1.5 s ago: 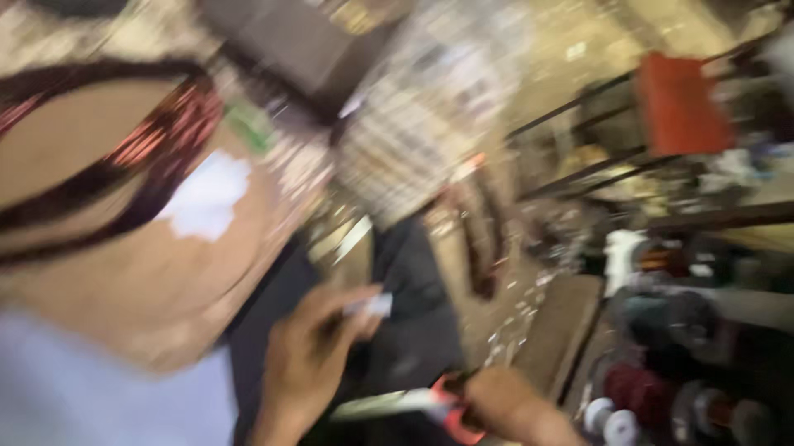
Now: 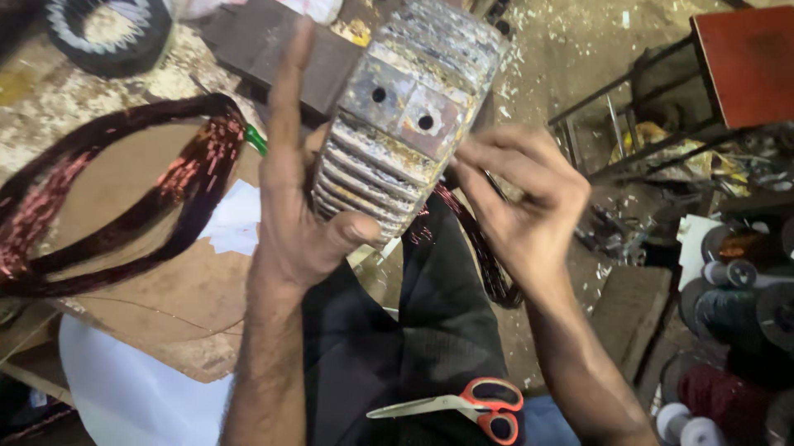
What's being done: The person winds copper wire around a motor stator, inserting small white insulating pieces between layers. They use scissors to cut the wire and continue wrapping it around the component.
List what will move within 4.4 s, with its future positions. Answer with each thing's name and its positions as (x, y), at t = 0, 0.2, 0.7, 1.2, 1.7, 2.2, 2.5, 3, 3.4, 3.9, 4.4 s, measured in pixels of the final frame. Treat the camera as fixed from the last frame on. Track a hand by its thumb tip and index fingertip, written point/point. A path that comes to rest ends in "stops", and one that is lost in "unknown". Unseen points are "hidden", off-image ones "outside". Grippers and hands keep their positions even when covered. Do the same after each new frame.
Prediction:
orange-handled scissors: (462, 404) (462, 404) (462, 404) (462, 404) (462, 404) (471, 396) (478, 392) (424, 358) (434, 359) (436, 397) (436, 397)
small white insulating piece: hidden hidden hidden hidden (434, 327) (352, 283) (347, 290) (347, 295) (345, 297) (425, 334) (436, 281)
left hand: (359, 243)/(297, 56) (380, 232)/(276, 41) (366, 227)/(287, 85) (361, 226)/(311, 96) (449, 345)/(442, 306) (361, 295)/(359, 270) (359, 296)/(358, 276) (364, 299)/(358, 278) (361, 302)/(354, 281) (418, 343)/(416, 317) (358, 299)/(343, 279)
right hand: (460, 167)/(467, 144) (463, 153)/(464, 135) (448, 207)/(461, 185) (439, 193)/(445, 177) (475, 332)/(477, 319) (514, 420)/(489, 385) (491, 411)/(482, 394) (410, 433)/(423, 389) (429, 421)/(433, 392) (441, 360)/(439, 326) (475, 284)/(469, 268)

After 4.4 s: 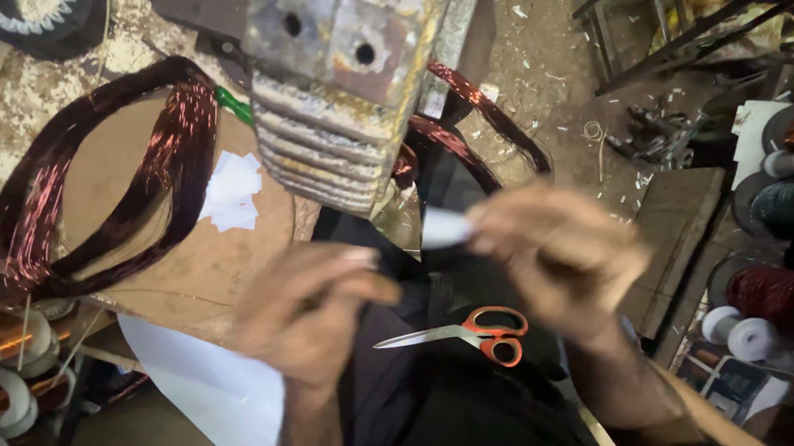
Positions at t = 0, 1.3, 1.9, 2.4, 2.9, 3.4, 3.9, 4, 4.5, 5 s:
small copper wire coil: (471, 155) (471, 155) (454, 208) (494, 184) (522, 190) (555, 182) (563, 74) (577, 66) (558, 74) (491, 92)
left hand: (359, 261)/(340, 242) (472, 252)/(413, 195) (520, 269)/(517, 247) (345, 273)/(271, 208) (439, 133)/(251, 105) (431, 106)/(402, 83) (409, 144)/(284, 61) (331, 124)/(285, 49) (306, 109)/(313, 78) (297, 75)/(277, 68)
right hand: (490, 225)/(480, 209) (624, 162)/(617, 142) (502, 291)/(506, 265) (589, 268)/(607, 206) (545, 285)/(553, 258) outside (466, 203)/(421, 107) (468, 205)/(413, 113) (449, 179)/(426, 118) (459, 184)/(442, 163)

